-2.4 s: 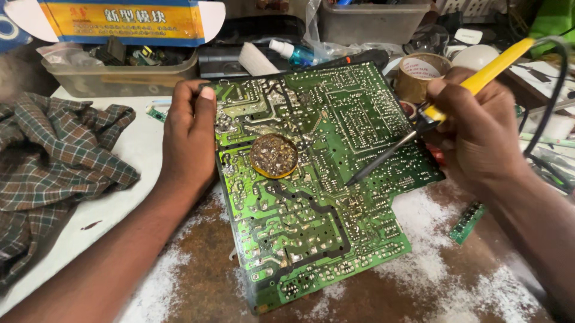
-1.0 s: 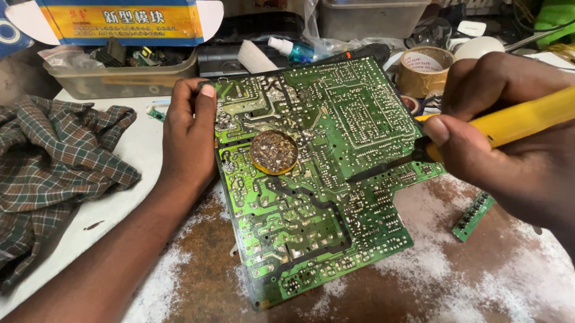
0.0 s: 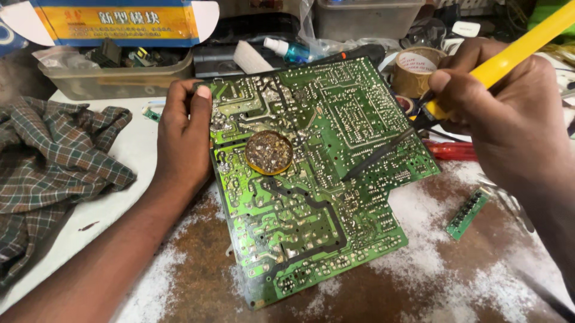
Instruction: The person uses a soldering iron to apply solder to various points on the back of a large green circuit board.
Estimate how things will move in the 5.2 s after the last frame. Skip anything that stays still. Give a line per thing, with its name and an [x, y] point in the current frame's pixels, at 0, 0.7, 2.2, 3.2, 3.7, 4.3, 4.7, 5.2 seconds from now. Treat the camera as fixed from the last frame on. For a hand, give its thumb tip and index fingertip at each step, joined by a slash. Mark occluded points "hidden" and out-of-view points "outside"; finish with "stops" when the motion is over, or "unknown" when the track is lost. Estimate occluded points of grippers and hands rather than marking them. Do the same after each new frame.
yellow-handled soldering iron: [436, 109] [434, 106] [443, 120] [441, 135] [437, 108] [426, 107] [424, 106] [421, 106]
right hand: [434, 78]/[451, 100] [448, 80]/[434, 84] [460, 88]/[469, 100] [436, 108]/[444, 119] [447, 78]/[455, 95] [427, 91]/[426, 101] [421, 87]/[431, 100] [418, 88]/[429, 105]

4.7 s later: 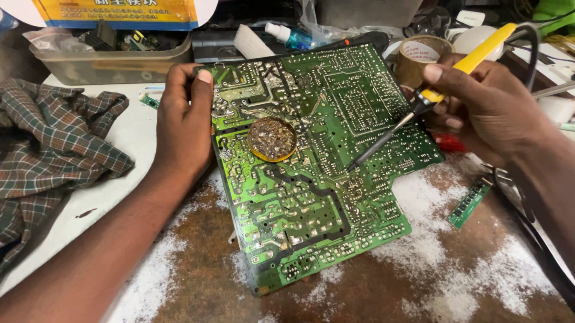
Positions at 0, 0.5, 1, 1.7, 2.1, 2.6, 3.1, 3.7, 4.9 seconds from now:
yellow-handled soldering iron: [429, 96] [427, 96] [439, 93] [424, 149] [427, 145] [434, 138] [435, 132] [438, 131] [444, 134]
right hand: [428, 77]/[437, 91] [424, 78]/[435, 95] [445, 69]/[457, 85] [426, 122]/[456, 111] [432, 114]/[461, 106] [438, 107]/[463, 101] [443, 94]/[466, 93] [446, 96]/[469, 96] [464, 97]/[480, 98]

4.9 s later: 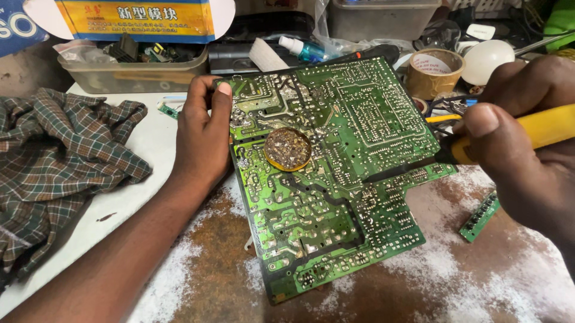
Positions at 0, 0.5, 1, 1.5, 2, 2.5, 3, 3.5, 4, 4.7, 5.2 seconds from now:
yellow-handled soldering iron: [461, 150] [459, 154] [456, 149] [451, 150] [458, 124] [456, 107] [440, 111] [436, 113] [449, 108] [443, 149] [442, 143]
right hand: [481, 115]/[497, 115] [476, 121]/[493, 118] [465, 112]/[487, 116] [459, 111]/[481, 119] [464, 84]/[478, 103] [476, 78]/[479, 101] [437, 90]/[458, 112] [428, 92]/[455, 116] [452, 62]/[459, 90] [442, 127]/[464, 134] [439, 112]/[463, 124]

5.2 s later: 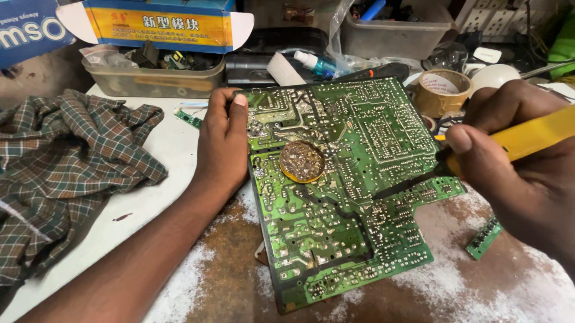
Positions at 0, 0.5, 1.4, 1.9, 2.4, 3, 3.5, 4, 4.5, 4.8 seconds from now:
yellow-handled soldering iron: [456, 162] [449, 168] [462, 135] [491, 125] [470, 143] [468, 146] [462, 160] [467, 156] [463, 174] [460, 174]
right hand: [454, 133]/[477, 145] [445, 141]/[471, 153] [464, 97]/[473, 127] [513, 84]/[507, 98] [472, 108]/[487, 137] [473, 112]/[482, 135] [461, 124]/[480, 146] [479, 110]/[494, 144] [475, 140]/[490, 154] [465, 140]/[482, 155]

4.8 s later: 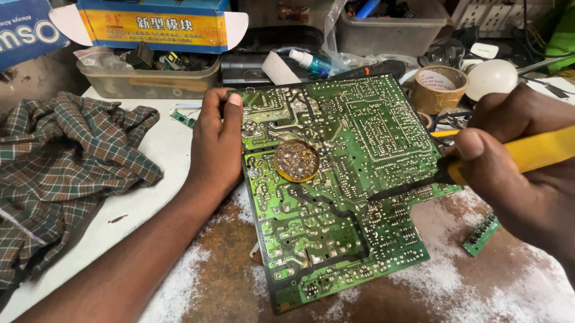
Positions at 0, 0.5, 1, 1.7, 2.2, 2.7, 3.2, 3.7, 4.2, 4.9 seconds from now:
yellow-handled soldering iron: [456, 171] [456, 170] [459, 164] [463, 165] [489, 141] [471, 152] [467, 151] [471, 133] [468, 136] [476, 128]
right hand: [461, 137]/[478, 152] [455, 134]/[479, 158] [462, 131]/[483, 155] [470, 126]/[484, 151] [506, 101]/[515, 126] [481, 113]/[497, 140] [475, 107]/[494, 140] [490, 93]/[493, 132] [478, 98]/[490, 133] [492, 80]/[490, 120]

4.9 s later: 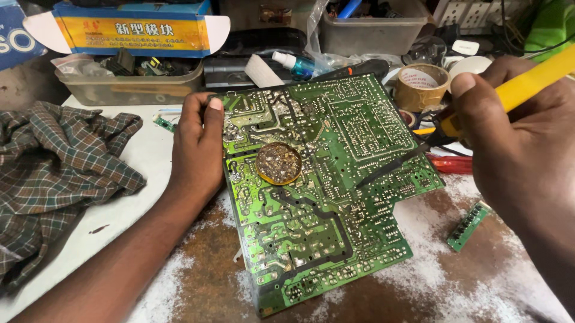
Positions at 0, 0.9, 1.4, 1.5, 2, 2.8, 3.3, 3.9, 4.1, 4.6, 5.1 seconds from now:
yellow-handled soldering iron: [450, 127] [447, 132] [446, 132] [447, 131] [444, 138] [444, 136] [459, 134] [447, 140] [444, 142] stops
right hand: [462, 79]/[463, 118] [457, 88]/[465, 126] [455, 90]/[467, 131] [453, 87]/[467, 130] [453, 94]/[463, 130] [450, 92]/[461, 126] [472, 87]/[478, 120] [456, 96]/[470, 131] [454, 99]/[464, 130] [449, 97]/[463, 132] [450, 103]/[463, 137]

